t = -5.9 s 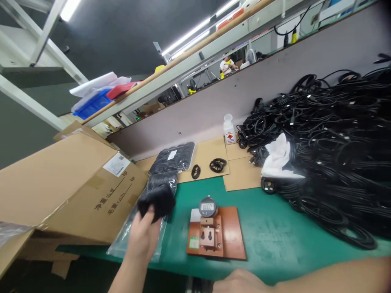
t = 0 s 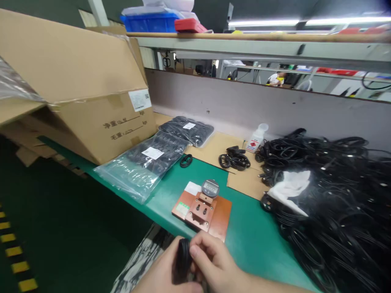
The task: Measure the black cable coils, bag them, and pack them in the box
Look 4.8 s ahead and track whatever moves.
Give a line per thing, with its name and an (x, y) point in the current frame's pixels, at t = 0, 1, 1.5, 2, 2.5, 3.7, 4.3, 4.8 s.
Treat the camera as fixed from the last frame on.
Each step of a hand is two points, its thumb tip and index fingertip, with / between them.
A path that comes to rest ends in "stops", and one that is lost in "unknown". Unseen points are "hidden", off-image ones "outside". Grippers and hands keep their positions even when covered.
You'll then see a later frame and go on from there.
black cable coil: (182, 260) (179, 269) (181, 268) (183, 260) (180, 258) (195, 251) (197, 248) (197, 247)
left hand: (201, 283)/(197, 259) (189, 269)/(187, 257) (186, 266)/(189, 278) (189, 255)/(190, 280) (178, 256)/(183, 263) (190, 242)/(182, 257) (194, 235)/(185, 248) (196, 234)/(188, 247)
right hand: (191, 247)/(192, 257) (191, 250)/(193, 261) (191, 249)/(192, 260) (196, 242)/(192, 252) (194, 263)/(188, 249) (210, 254)/(200, 243) (211, 251)/(204, 241) (212, 248)/(204, 239)

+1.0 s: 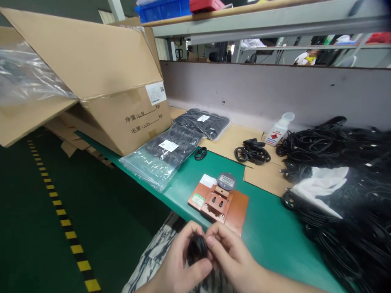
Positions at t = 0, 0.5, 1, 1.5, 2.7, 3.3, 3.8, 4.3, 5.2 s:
black cable coil: (197, 251) (198, 249) (200, 243) (197, 241) (211, 236) (212, 234) (212, 232) (213, 230) (213, 226)
left hand: (206, 252)/(204, 241) (202, 248)/(205, 259) (205, 239)/(206, 261) (194, 239)/(200, 245) (206, 227)/(198, 240) (210, 222)/(201, 233) (212, 221)/(204, 232) (212, 219)/(203, 231) (213, 218)/(202, 230)
right hand: (207, 235)/(209, 245) (207, 234)/(208, 244) (212, 229)/(208, 237) (210, 247)/(204, 234) (226, 241)/(216, 230) (227, 238)/(220, 228) (227, 236)/(220, 226) (227, 235)/(220, 222) (228, 231)/(219, 218)

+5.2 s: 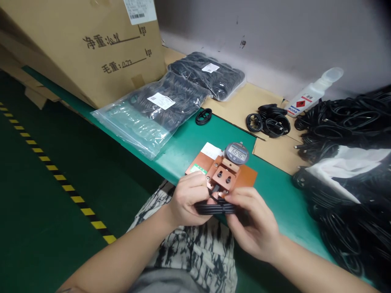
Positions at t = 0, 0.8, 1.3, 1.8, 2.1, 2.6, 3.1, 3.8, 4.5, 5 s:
black cable coil: (215, 207) (215, 206) (215, 205) (214, 205) (211, 209) (211, 207) (214, 203) (214, 203) (214, 204) (210, 217)
left hand: (215, 197)/(201, 209) (215, 195)/(200, 210) (214, 196)/(201, 209) (212, 197)/(200, 210) (209, 200)/(196, 214) (208, 198)/(198, 211) (213, 196)/(200, 210) (213, 196)/(201, 210) (211, 198)/(200, 213) (204, 218)/(204, 224)
right hand: (233, 212)/(226, 201) (232, 209)/(224, 201) (232, 209)/(224, 203) (231, 209)/(223, 203) (228, 212)/(221, 208) (229, 208)/(222, 203) (229, 206)/(231, 200) (229, 206)/(230, 201) (230, 207)/(227, 201) (228, 217)/(227, 217)

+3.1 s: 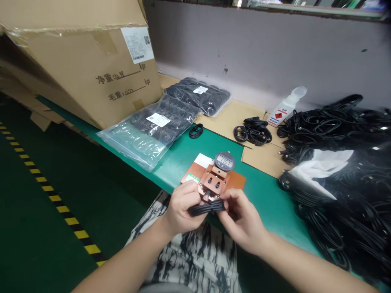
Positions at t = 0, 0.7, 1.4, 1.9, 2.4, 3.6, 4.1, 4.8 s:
black cable coil: (206, 208) (206, 207) (206, 208) (203, 221) (201, 215) (211, 226) (212, 228) (208, 226)
left hand: (205, 201)/(194, 214) (206, 201)/(195, 214) (204, 203)/(194, 216) (199, 222)/(198, 227) (196, 213)/(188, 226) (206, 246)/(199, 242) (210, 215)/(203, 225) (211, 211)/(194, 226)
right hand: (221, 210)/(221, 203) (220, 209)/(220, 204) (221, 210)/(217, 204) (219, 219)/(217, 218) (221, 219)/(213, 206) (225, 226)/(217, 213) (225, 221)/(217, 214) (223, 218)/(215, 216)

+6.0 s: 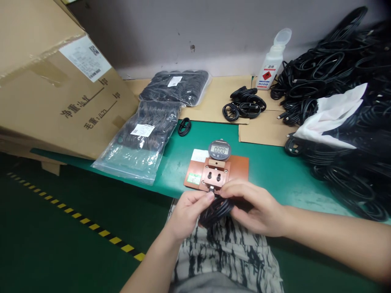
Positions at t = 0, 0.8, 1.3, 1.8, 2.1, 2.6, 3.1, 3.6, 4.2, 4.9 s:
left hand: (213, 193)/(207, 214) (213, 188)/(211, 214) (212, 188)/(211, 215) (213, 187)/(211, 215) (213, 187)/(211, 215) (213, 187)/(211, 214) (213, 187)/(211, 214) (213, 187)/(211, 212) (213, 188)/(210, 214) (220, 222)/(214, 200)
right hand: (234, 204)/(222, 200) (232, 202)/(222, 194) (231, 202)/(222, 194) (231, 202)/(222, 194) (230, 202)/(222, 195) (231, 202)/(222, 195) (231, 202)/(223, 195) (230, 202)/(222, 196) (231, 202)/(223, 197) (233, 214)/(224, 211)

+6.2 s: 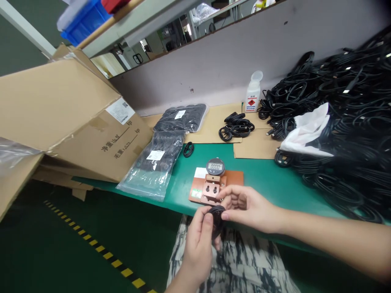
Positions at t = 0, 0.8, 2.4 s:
left hand: (209, 212)/(217, 215) (228, 220)/(224, 218) (220, 222)/(223, 217)
right hand: (221, 218)/(218, 201) (222, 215)/(218, 212) (227, 221)/(217, 212)

